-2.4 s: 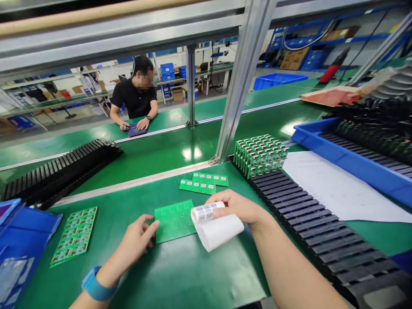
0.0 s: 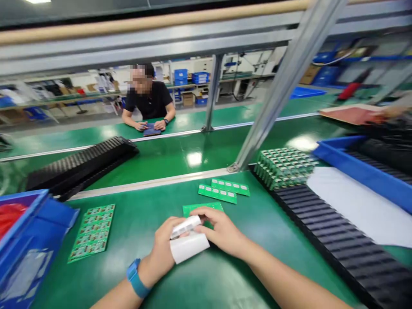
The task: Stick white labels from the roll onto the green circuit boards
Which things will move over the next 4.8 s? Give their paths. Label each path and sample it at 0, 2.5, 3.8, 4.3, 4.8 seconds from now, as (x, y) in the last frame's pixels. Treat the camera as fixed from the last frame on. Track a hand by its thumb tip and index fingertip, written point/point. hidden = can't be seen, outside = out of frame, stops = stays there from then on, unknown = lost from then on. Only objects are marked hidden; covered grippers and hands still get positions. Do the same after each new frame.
white label roll: (188, 238) (180, 230) (181, 244) (197, 251) (195, 254)
small white label: hidden hidden hidden (197, 202) (188, 211)
right hand: (196, 227)/(190, 218) (183, 222)/(183, 224) (187, 224)/(183, 227) (198, 202)/(199, 204) (189, 209)/(191, 211)

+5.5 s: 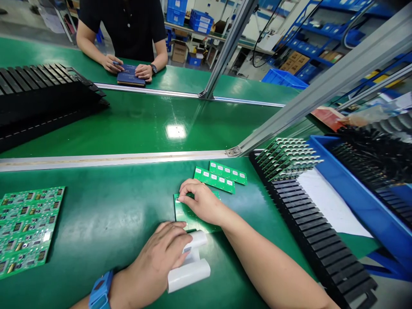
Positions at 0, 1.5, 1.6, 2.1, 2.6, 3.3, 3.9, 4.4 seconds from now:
white label roll: (190, 260) (177, 250) (173, 246) (174, 247) (174, 247) (174, 247) (176, 249) (178, 248)
left hand: (186, 251)/(194, 244) (175, 239)/(172, 227) (174, 238)/(171, 226) (175, 233)/(168, 224) (177, 233)/(170, 227) (174, 233)/(169, 229) (176, 233)/(169, 227) (175, 234)/(172, 229)
right hand: (179, 198)/(181, 200) (175, 237)/(173, 238) (174, 236)/(174, 237) (177, 234)/(177, 238) (176, 233)/(175, 236) (177, 230)/(174, 239) (181, 233)/(173, 229) (193, 232)/(190, 237)

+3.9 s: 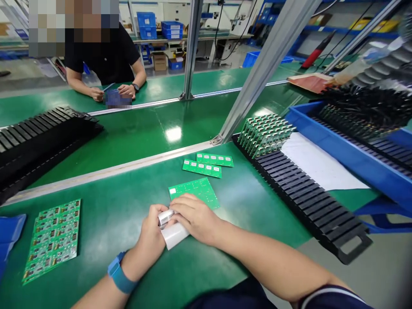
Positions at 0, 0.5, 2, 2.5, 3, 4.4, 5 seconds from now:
white label roll: (172, 228) (173, 226) (186, 234) (186, 234) (176, 229) (170, 235) (184, 236)
small white label: hidden hidden (180, 190) (182, 191) (177, 199) stops
left hand: (171, 217)/(166, 214) (172, 219)/(168, 215) (175, 232)/(183, 221) (178, 232)/(181, 223) (172, 223)/(168, 217) (175, 222)/(165, 204) (179, 232)/(184, 224)
right hand: (172, 214)/(167, 213) (179, 210)/(177, 215) (180, 189)/(183, 190) (180, 189)/(181, 187) (177, 198)/(173, 196) (164, 220)/(164, 224) (192, 187)/(194, 190)

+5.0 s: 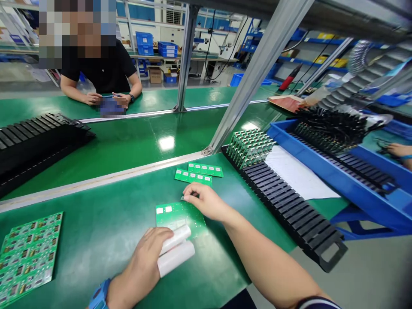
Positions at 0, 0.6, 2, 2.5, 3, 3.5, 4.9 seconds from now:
white label roll: (175, 249) (178, 257) (165, 238) (161, 245) (161, 245) (163, 245) (176, 261)
small white label: (182, 198) (177, 208) hidden hidden hidden hidden (178, 207)
left hand: (170, 245)/(175, 237) (175, 246)/(180, 240) (164, 230)/(158, 224) (164, 228)/(163, 223) (163, 228)/(163, 224) (162, 228)/(163, 225) (176, 245)/(180, 237)
right hand: (184, 197)/(186, 200) (179, 206)/(180, 209) (175, 220)/(169, 207) (171, 222)/(163, 220) (168, 220)/(162, 225) (167, 221)/(164, 224) (187, 204)/(190, 206)

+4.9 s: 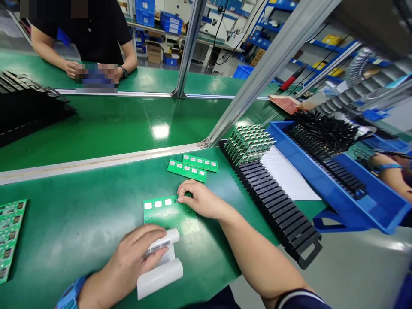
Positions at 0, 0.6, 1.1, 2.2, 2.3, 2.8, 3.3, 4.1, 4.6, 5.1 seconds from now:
white label roll: (161, 263) (161, 261) (161, 261) (158, 256) (157, 254) (156, 251) (153, 253) (155, 252) (166, 266) (165, 268)
small white label: hidden hidden hidden hidden hidden hidden hidden (191, 195) (188, 206) (188, 206)
left hand: (163, 244)/(167, 236) (163, 243)/(167, 235) (162, 244)/(167, 235) (157, 236)/(152, 223) (156, 235)/(151, 227) (156, 230)/(150, 226) (155, 231)/(149, 227) (156, 235)/(151, 228) (172, 250)/(172, 245) (171, 251)/(173, 244)
right hand: (178, 198)/(181, 201) (177, 199)/(179, 201) (177, 198)/(179, 200) (166, 217)/(161, 214) (161, 230)/(154, 229) (158, 226)/(154, 228) (155, 226)/(153, 228) (192, 193)/(195, 198) (190, 204)/(192, 209) (191, 205)/(191, 209)

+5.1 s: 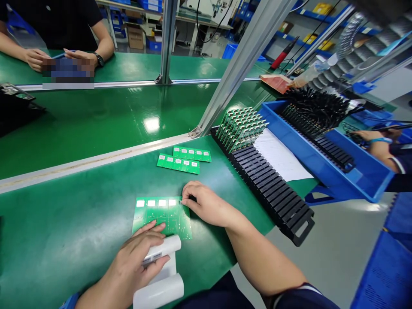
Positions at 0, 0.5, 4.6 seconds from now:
green circuit board panel: (162, 219) (162, 219) (358, 182)
right hand: (184, 200)/(184, 205) (186, 200)/(184, 205) (337, 169)/(336, 177)

